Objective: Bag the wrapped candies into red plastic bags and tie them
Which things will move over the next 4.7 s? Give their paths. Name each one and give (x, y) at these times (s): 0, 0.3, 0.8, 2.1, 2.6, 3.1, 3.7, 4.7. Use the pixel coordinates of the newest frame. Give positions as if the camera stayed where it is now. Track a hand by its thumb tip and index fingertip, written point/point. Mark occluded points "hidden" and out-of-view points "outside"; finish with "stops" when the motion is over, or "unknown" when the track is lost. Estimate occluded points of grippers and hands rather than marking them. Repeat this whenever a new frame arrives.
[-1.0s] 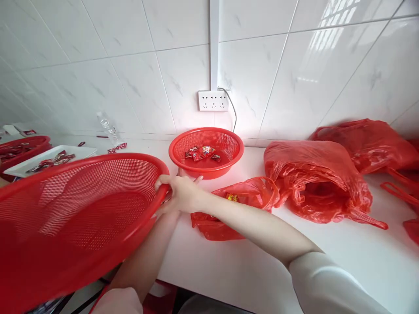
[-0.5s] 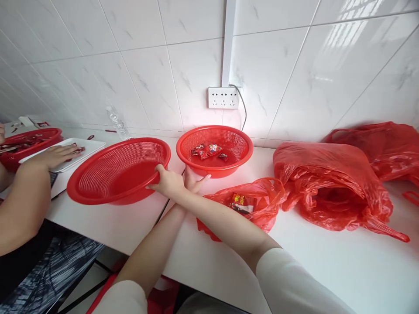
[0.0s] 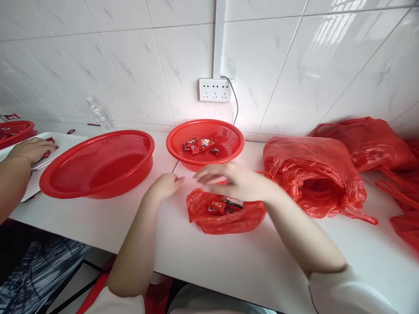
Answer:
red plastic bag: (226, 210) (232, 204) (249, 200) (249, 172) (240, 170) (226, 174) (237, 163) (257, 164)
left hand: (189, 180)/(178, 192) (200, 209)/(182, 222) (199, 182)/(190, 179) (238, 142)/(251, 130) (225, 134)/(235, 135) (217, 133)/(230, 140) (229, 145)/(238, 140) (232, 143)/(246, 134)
right hand: (207, 190)/(194, 181) (266, 181)/(266, 171) (286, 155)/(282, 155) (242, 150)/(240, 138) (243, 149)/(241, 149) (246, 158)/(245, 158) (234, 140)/(230, 144) (262, 133)/(253, 144)

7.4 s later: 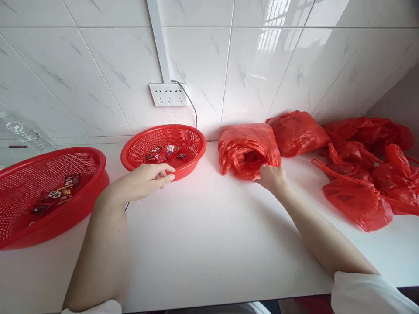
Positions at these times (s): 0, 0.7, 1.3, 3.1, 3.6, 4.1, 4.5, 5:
red plastic bag: hidden (249, 144) (189, 153) (187, 189) (189, 196) (200, 208) stops
left hand: (174, 177)/(176, 175) (179, 173)/(180, 175) (195, 167)/(191, 167) (180, 184)/(156, 196) (196, 208)/(204, 210) unknown
right hand: (254, 175)/(256, 175) (262, 134)/(260, 132) (206, 157)/(204, 148) (207, 194)/(199, 197) unknown

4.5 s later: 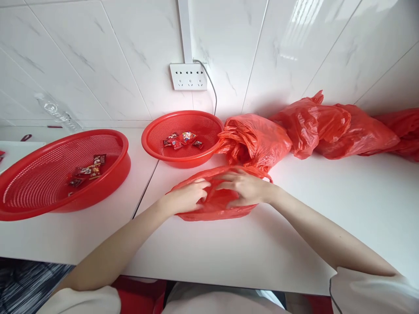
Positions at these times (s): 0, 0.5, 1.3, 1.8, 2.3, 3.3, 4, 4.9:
red plastic colander basket: (183, 139) (183, 139) (188, 134) (180, 115) (191, 115) (187, 119) (183, 115) (189, 116)
red candy packet with black lettering: hidden hidden hidden (184, 155) (201, 156) (220, 202) stops
small dark wrapped candy: hidden hidden hidden hidden hidden (190, 164) (209, 169) (202, 194)
left hand: (203, 203)/(203, 206) (197, 197)/(200, 182) (184, 167)/(191, 161) (186, 174)/(189, 169) (193, 179)/(201, 168) (193, 177)/(201, 172) (190, 176)/(200, 174) (193, 179)/(200, 174)
right hand: (229, 201)/(214, 190) (233, 205)/(218, 178) (218, 173)/(210, 172) (229, 153)/(224, 155) (207, 166)/(211, 158) (227, 180)/(213, 177) (205, 174)/(203, 177) (209, 184)/(203, 162)

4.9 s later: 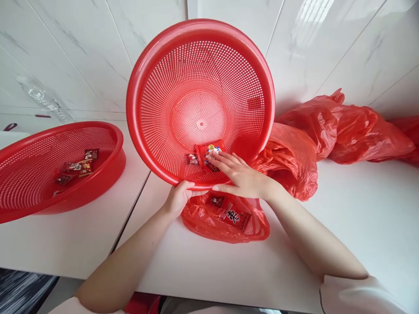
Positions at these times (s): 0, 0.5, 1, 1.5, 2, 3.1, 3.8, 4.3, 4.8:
red plastic colander basket: (200, 106) (194, 104) (193, 106) (205, 106) (191, 105) (191, 104) (184, 106) (186, 108) (189, 107)
red snack packet with colorful cartoon print: (211, 152) (211, 152) (211, 152) (211, 152) (211, 152) (211, 168) (218, 164) stops
small dark wrapped candy: (213, 165) (217, 173) (217, 186) (218, 201) stops
small red wrapped candy: (192, 159) (192, 159) (192, 159) (195, 160) (204, 178) (221, 209) stops
left hand: (196, 182)/(203, 177) (192, 180)/(199, 174) (192, 180)/(200, 173) (197, 185)/(202, 182) (193, 179)/(198, 172) (193, 180)/(201, 174) (189, 176)/(195, 175) (190, 177)/(193, 179) (191, 177)/(197, 175)
right hand: (215, 189)/(208, 163) (220, 175)/(211, 171) (221, 187)/(211, 184) (193, 193)/(190, 160) (204, 184)/(196, 177) (211, 191)/(206, 160) (222, 161)/(216, 168) (223, 161)/(217, 168) (220, 160)/(221, 172)

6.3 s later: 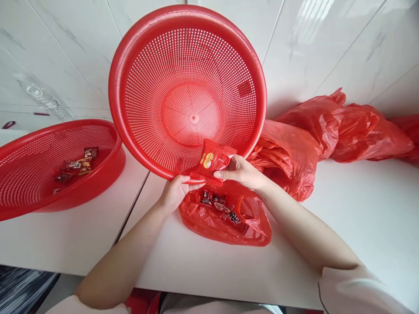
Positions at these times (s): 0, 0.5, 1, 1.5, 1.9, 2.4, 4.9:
red plastic colander basket: (59, 167) (59, 167) (59, 167) (59, 167) (59, 167) (15, 177) (201, 133)
red plastic colander basket: (188, 98) (188, 98) (187, 99) (180, 100) (184, 82) (248, 34) (0, 179)
red snack packet with colorful cartoon print: (215, 160) (215, 161) (216, 171) (215, 211) (214, 215) stops
left hand: (191, 176)/(201, 168) (191, 176)/(201, 169) (190, 176)/(199, 174) (185, 172)/(191, 163) (177, 171)/(186, 161) (134, 162)/(126, 150) (169, 170)/(173, 170)
right hand: (216, 175)/(207, 158) (217, 175)/(207, 159) (224, 185)/(210, 165) (236, 211)/(230, 199) (232, 167)/(228, 149) (269, 137)/(282, 123) (184, 217)/(174, 206)

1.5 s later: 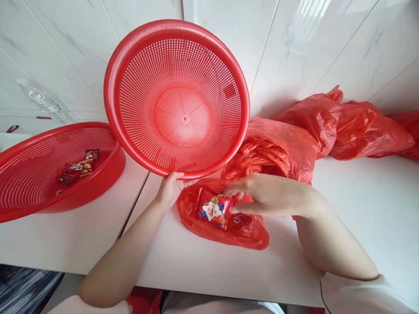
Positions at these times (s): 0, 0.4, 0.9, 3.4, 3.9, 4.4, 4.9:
red plastic colander basket: (60, 171) (60, 171) (19, 179) (197, 133) stops
red plastic colander basket: (177, 101) (180, 84) (239, 37) (6, 181) stops
red plastic bag: (223, 217) (223, 217) (223, 217) (223, 217) (218, 214) (212, 211) (215, 210)
left hand: (184, 172)/(190, 163) (176, 171)/(185, 161) (134, 163)/(126, 151) (167, 170)/(172, 170) (183, 214)/(171, 218) (186, 177)/(173, 186) (198, 170)/(203, 170)
right hand: (234, 209)/(227, 198) (230, 167)/(226, 148) (265, 136)/(277, 122) (182, 215)/(173, 205) (258, 211)/(243, 200) (254, 200)/(250, 212) unknown

